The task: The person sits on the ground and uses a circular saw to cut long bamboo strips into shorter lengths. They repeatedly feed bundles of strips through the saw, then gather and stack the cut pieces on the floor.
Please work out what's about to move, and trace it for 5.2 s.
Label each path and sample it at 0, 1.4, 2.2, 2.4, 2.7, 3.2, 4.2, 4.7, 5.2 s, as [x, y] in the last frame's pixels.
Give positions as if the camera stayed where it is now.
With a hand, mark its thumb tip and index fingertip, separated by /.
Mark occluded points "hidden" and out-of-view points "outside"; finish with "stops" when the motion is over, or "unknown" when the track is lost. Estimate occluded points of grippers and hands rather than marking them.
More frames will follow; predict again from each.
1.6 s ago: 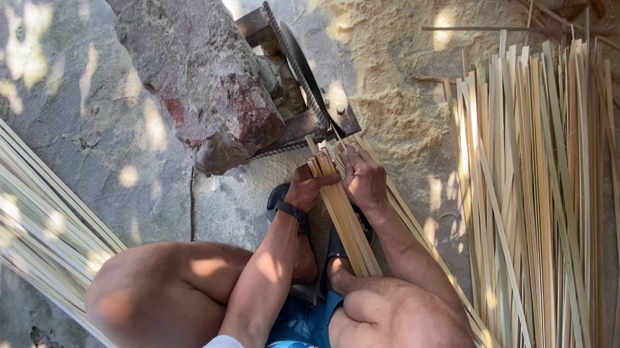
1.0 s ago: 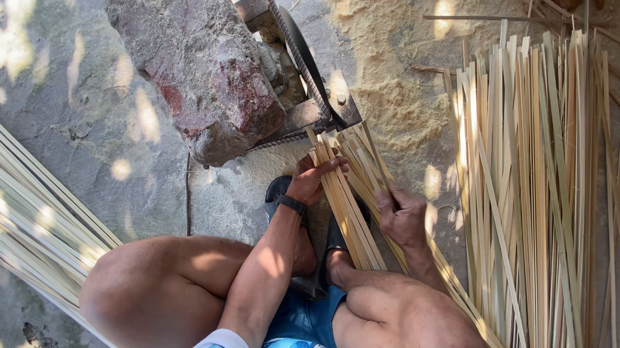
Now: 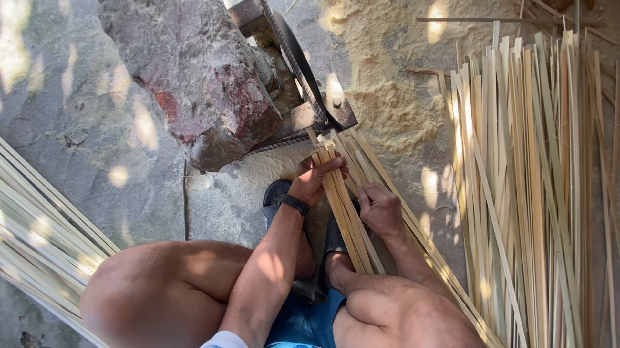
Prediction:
left hand: [338, 161]/[339, 159] [338, 167]/[341, 161] [336, 165]/[336, 158] [339, 169]/[340, 158] [340, 178]/[343, 174] [338, 165]/[341, 161] [337, 162]/[337, 157] [339, 166]/[342, 156] [347, 167]/[347, 164]
right hand: [359, 185]/[358, 179] [356, 195]/[360, 182] [361, 195]/[367, 182] [360, 175]/[360, 165] [350, 157]/[349, 144] [356, 171]/[356, 158] [346, 156]/[347, 147] [357, 168]/[357, 155] [363, 195]/[366, 180]

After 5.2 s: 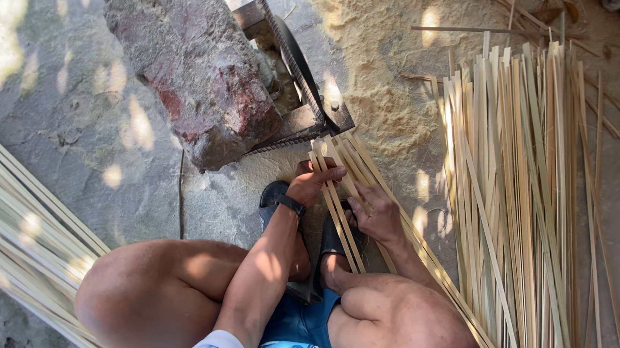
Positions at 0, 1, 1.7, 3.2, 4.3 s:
bundle of pale bamboo strips: [341, 220] [341, 224] [412, 248] [417, 264] outside
left hand: [344, 170]/[343, 168] [337, 184]/[337, 169] [340, 161]/[348, 161] [396, 234]/[409, 223] [512, 283]/[543, 274]
right hand: [359, 197]/[362, 183] [351, 171]/[352, 159] [355, 192]/[355, 178] [404, 276]/[416, 264] outside

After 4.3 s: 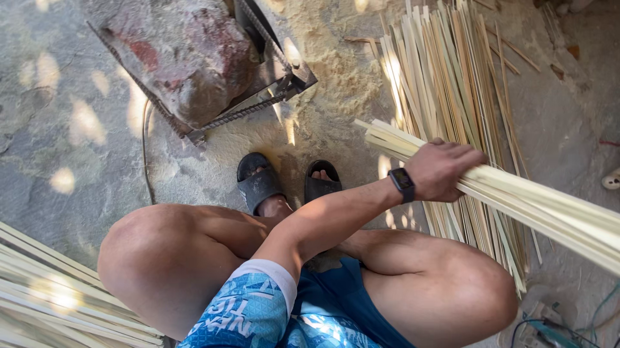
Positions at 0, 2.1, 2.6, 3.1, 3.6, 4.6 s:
bundle of pale bamboo strips: [513, 195] outside hidden hidden hidden hidden
thick bundle of tan bamboo strips: hidden hidden hidden hidden [425, 168] [467, 166]
left hand: [458, 181]/[475, 162] [66, 309]/[20, 334] [267, 302]/[268, 282] [416, 191]/[409, 196] [441, 186]/[427, 188] [502, 151]/[490, 138]
right hand: [588, 243]/[581, 211] [373, 182]/[390, 163] [429, 225]/[461, 197] [421, 215]/[464, 199] [422, 219]/[448, 205] [456, 275]/[468, 251]

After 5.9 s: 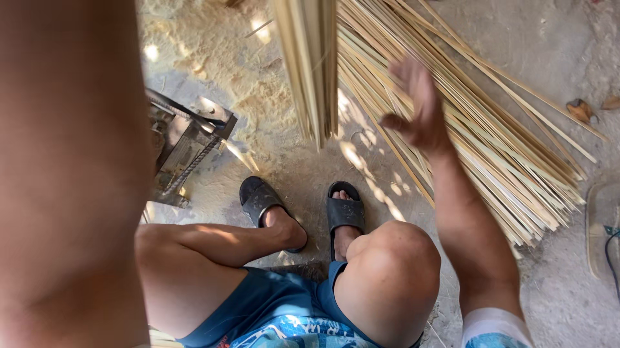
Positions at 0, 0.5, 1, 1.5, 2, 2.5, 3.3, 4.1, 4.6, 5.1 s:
thick bundle of tan bamboo strips: hidden [306, 50] [356, 109] [299, 179] [287, 172] [283, 169] [286, 173] stops
right hand: [389, 122]/[406, 67] [281, 67]/[300, 21] [381, 169]/[387, 141] [331, 187]/[330, 168] [282, 147]/[283, 145] [258, 141]/[256, 137] [279, 153]/[277, 148] [258, 141]/[255, 135] [266, 145]/[264, 139] [261, 144]/[258, 138]

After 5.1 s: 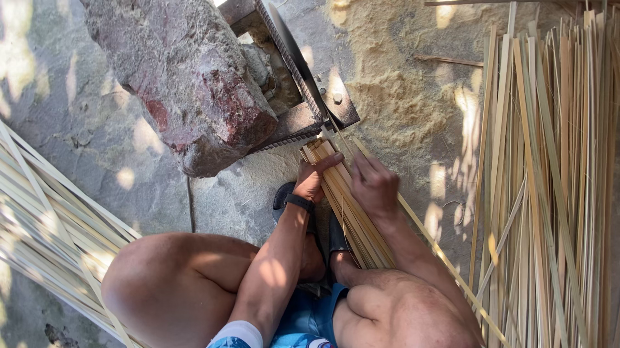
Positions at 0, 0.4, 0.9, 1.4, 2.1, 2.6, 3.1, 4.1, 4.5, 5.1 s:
thick bundle of tan bamboo strips: [355, 218] [387, 246] [419, 268] [418, 272] [415, 264] [399, 246] [386, 238] [366, 225] [368, 222] [364, 217]
pair of thin bamboo strips: [431, 242] [431, 242] [472, 279] [438, 288] [442, 270] [455, 226] [442, 212] [424, 214] stops
left hand: [337, 158]/[338, 155] [336, 158]/[343, 156] [352, 170]/[354, 155] [352, 169]/[355, 156] [345, 178]/[346, 166] [341, 172]/[343, 159] [344, 166]/[349, 158] [342, 159]/[340, 153] [343, 156]/[344, 153] [342, 163]/[339, 150]
right hand: [353, 164]/[354, 152] [445, 209]/[456, 197] [459, 255]/[462, 245] [474, 313]/[471, 322] [470, 288]/[497, 282] [460, 234]/[461, 228] [433, 200]/[439, 192] [361, 164]/[361, 147] [376, 195]/[375, 182] [357, 154]/[356, 142]

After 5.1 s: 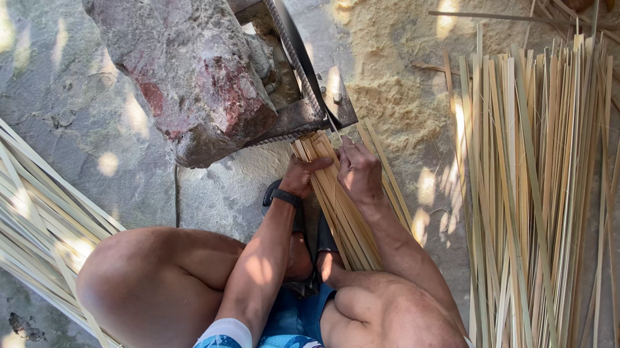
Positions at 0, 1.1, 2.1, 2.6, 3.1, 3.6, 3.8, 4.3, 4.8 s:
right hand: [345, 152]/[344, 140] [360, 170]/[362, 158] [343, 154]/[342, 139] [357, 169]/[356, 157] [361, 190]/[365, 178] [357, 174]/[357, 158] [344, 159]/[345, 144] [368, 205]/[381, 195] [360, 191]/[361, 181]

